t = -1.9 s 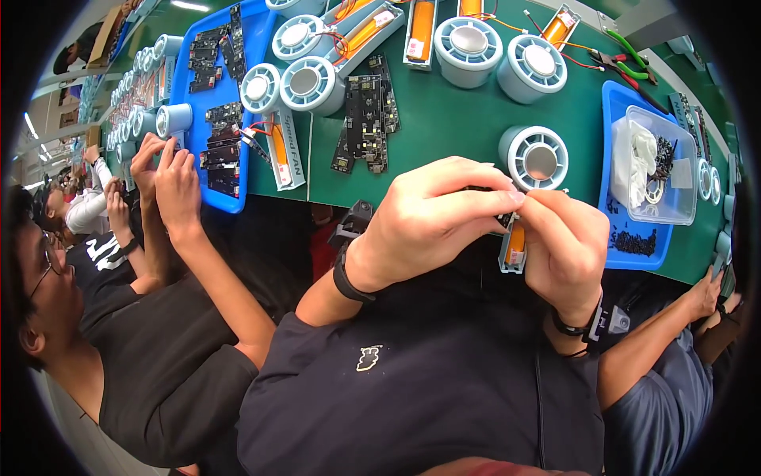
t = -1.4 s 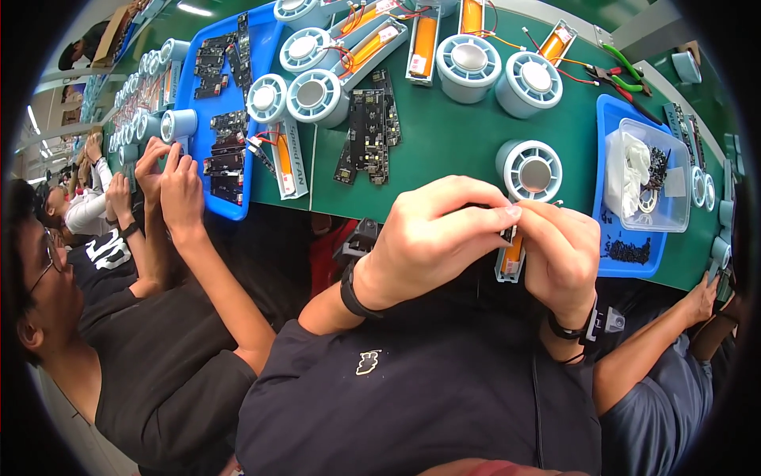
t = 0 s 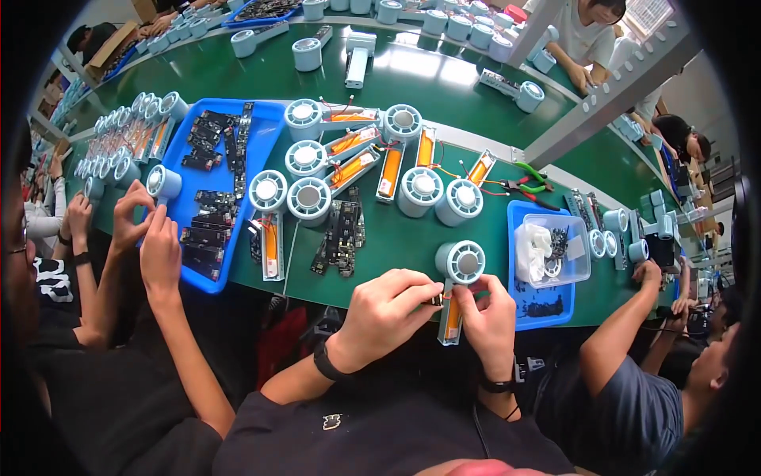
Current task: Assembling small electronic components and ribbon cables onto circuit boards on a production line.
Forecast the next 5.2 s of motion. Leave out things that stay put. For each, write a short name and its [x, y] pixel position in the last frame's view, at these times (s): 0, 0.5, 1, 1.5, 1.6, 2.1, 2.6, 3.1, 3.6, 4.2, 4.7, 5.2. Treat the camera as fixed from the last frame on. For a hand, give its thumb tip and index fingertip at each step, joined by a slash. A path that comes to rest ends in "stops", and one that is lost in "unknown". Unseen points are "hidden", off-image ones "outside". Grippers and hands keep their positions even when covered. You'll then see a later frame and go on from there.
light blue handheld fan with orange battery: [459, 276] [474, 253] [481, 249] [493, 258] [483, 258] [475, 262] [470, 263] [466, 263] [466, 264] [466, 265] [471, 262] [468, 259]
narrow black circuit board: [433, 299] [438, 287] [443, 276] [447, 265] [443, 266] [439, 261] [437, 260] [433, 256] [434, 253] [434, 255] [435, 260] [471, 288]
left hand: [431, 306]/[436, 289] [449, 302]/[453, 293] [454, 301]/[460, 293] [465, 316]/[460, 314] [465, 315]/[458, 312] [460, 315]/[451, 313] [456, 313]/[443, 314] [453, 309]/[446, 302] [452, 303]/[444, 300] [456, 304]/[444, 301] [456, 310]/[448, 304] [490, 311]/[483, 305]
right hand: [455, 290]/[466, 281] [477, 275]/[479, 266] [490, 274]/[488, 264] [499, 291]/[498, 275] [486, 299]/[485, 279] [480, 300]/[477, 281] [471, 299]/[466, 279] [464, 306]/[462, 286] [463, 305]/[459, 282] [466, 312]/[461, 288] [473, 298]/[470, 284] [489, 305]/[480, 302]

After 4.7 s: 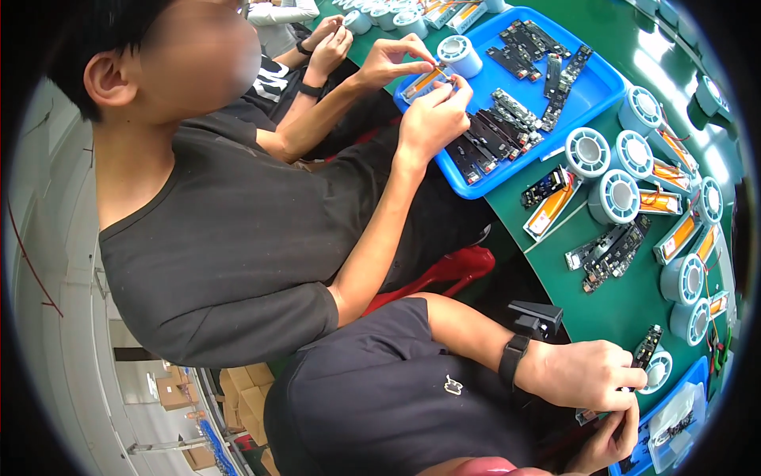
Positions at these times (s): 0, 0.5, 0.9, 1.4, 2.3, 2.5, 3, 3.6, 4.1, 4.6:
light blue handheld fan with orange battery: [652, 376] [654, 371] [654, 354] [644, 369] [637, 310] [633, 305] [619, 313] [618, 316] [619, 334] [624, 327]
narrow black circuit board: [644, 350] [632, 395] [620, 423] [630, 403] [647, 358] [645, 360] [646, 369] [639, 374] [633, 378] hidden
left hand: [612, 403]/[616, 394] [620, 428]/[622, 417] [625, 410]/[628, 405] [618, 432]/[627, 418] [626, 352]/[626, 337] [628, 360]/[629, 347] [626, 375]/[634, 353] [608, 390]/[632, 350] [608, 369]/[620, 347] [611, 376]/[629, 343]
right hand: [623, 404]/[633, 390] [623, 422]/[622, 411] [608, 425]/[605, 420] [609, 428]/[641, 402] [642, 360]/[654, 346] [639, 358]/[651, 344] [640, 371]/[656, 352] [626, 374]/[648, 358] [627, 374]/[638, 359] [630, 380]/[635, 363]

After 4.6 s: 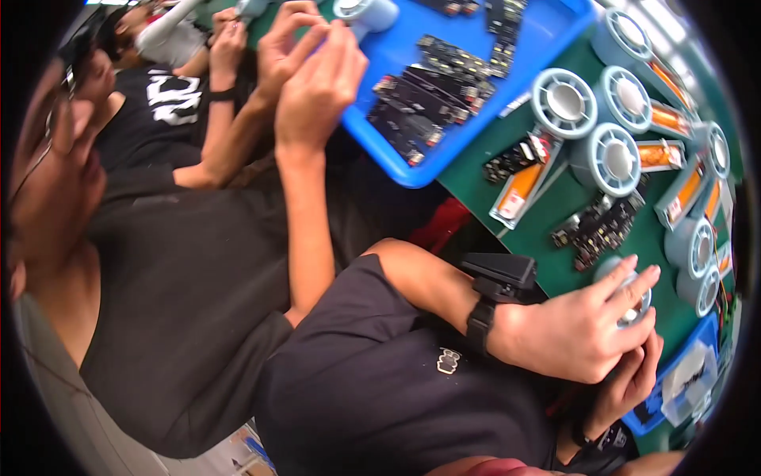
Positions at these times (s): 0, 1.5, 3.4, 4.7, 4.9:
light blue handheld fan with orange battery: [551, 129] [551, 129] hidden [650, 324] [644, 335]
narrow black circuit board: [515, 158] [515, 158] hidden hidden [626, 330]
left hand: [617, 354]/[634, 316] [614, 312]/[612, 315] [648, 32]/[646, 25] [619, 340]/[661, 320] [622, 346]/[654, 315]
right hand: [638, 345]/[641, 321] [619, 335]/[639, 313] [639, 325]/[642, 302] [641, 343]/[634, 333] [638, 365]/[632, 351]

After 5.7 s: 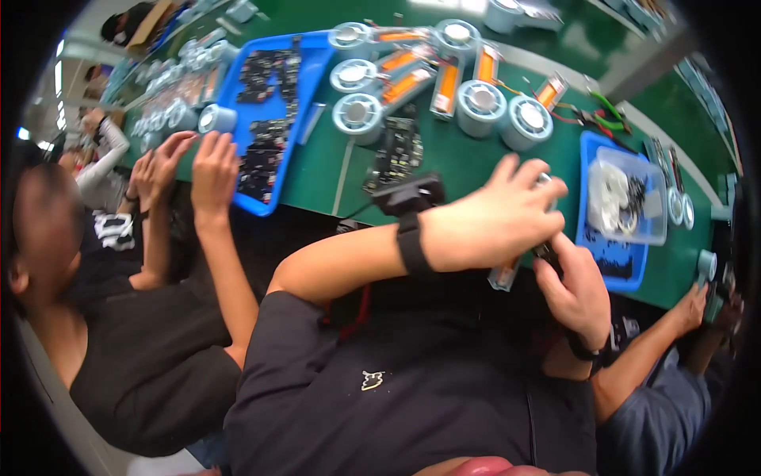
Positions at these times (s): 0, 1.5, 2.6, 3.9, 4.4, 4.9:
light blue handheld fan with orange battery: [535, 205] [502, 187] [497, 200] outside [427, 4] [427, 4]
light blue handheld fan with orange battery: [364, 38] [364, 38] [364, 38] [364, 38] [487, 129] [523, 195]
narrow black circuit board: [546, 252] [531, 224] [518, 235] hidden hidden hidden
left hand: [528, 235]/[544, 223] [489, 221]/[488, 209] [490, 224]/[492, 215] [388, 27]/[374, 15] [464, 129]/[499, 122] [442, 169]/[426, 156]
right hand: [537, 263]/[539, 251] [523, 232]/[532, 207] [520, 253]/[517, 218] [521, 231]/[522, 216] [543, 232]/[535, 216] [539, 235]/[541, 210]

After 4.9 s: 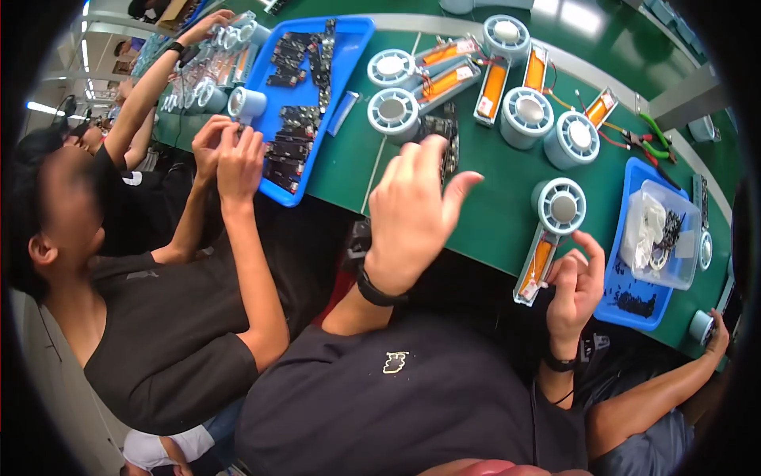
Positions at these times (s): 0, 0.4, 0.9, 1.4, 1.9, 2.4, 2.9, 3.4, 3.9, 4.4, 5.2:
narrow black circuit board: hidden [461, 157] [508, 262] [513, 249] [520, 251] [520, 251] [507, 260] [526, 244] [528, 240] [526, 244] [527, 247]
left hand: [473, 179]/[457, 164] [446, 177]/[441, 174] [500, 273]/[517, 241] [508, 257]/[529, 238] [521, 256]/[535, 243] [517, 250]/[529, 243] [519, 269]/[534, 256] [516, 257]/[541, 222] [519, 257]/[545, 223] [519, 259]/[549, 227] [522, 261]/[547, 233]
right hand: [566, 259]/[572, 232] [576, 271]/[579, 244] [550, 292]/[564, 261] [533, 267]/[535, 253] [533, 251]/[541, 243] [523, 253]/[539, 247] [531, 252]/[549, 243] [554, 246]/[564, 234] [550, 242]/[552, 227] [548, 249]/[546, 233] [545, 252]/[546, 242]

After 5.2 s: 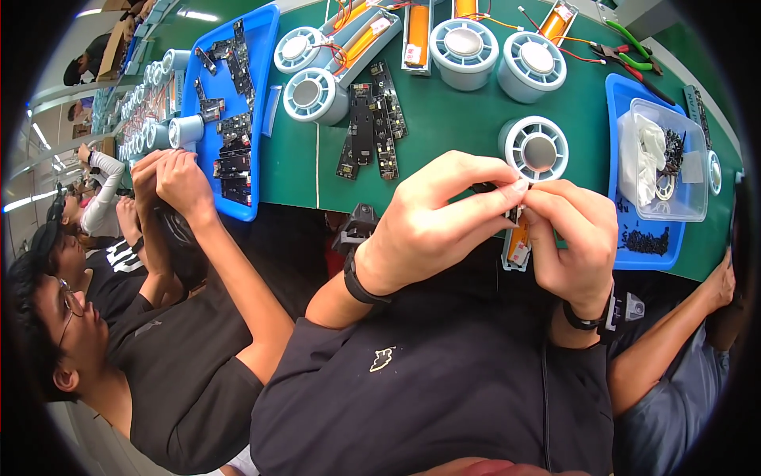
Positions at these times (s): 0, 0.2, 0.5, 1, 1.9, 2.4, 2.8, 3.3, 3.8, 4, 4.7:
narrow black circuit board: [504, 205] [502, 206] [503, 204] [497, 203] [490, 157] [490, 157] [497, 156] [485, 149] [506, 191] [556, 230] [580, 207]
left hand: [503, 221]/[523, 185] [501, 223]/[520, 185] [503, 223]/[524, 184] [499, 216]/[520, 191] [492, 221]/[519, 191] [494, 221]/[520, 188] [498, 216]/[524, 187] [495, 211]/[521, 186] [498, 212]/[523, 177] [514, 224]/[540, 181] [538, 207]/[536, 203]
right hand: [528, 206]/[525, 195] [524, 209]/[521, 197] [526, 210]/[522, 194] [523, 221]/[535, 204] [519, 208]/[521, 206] [520, 208]/[528, 193] [522, 213]/[538, 182] [525, 222]/[535, 170] [556, 244]/[558, 196] [538, 242]/[534, 222] [560, 211]/[570, 198]

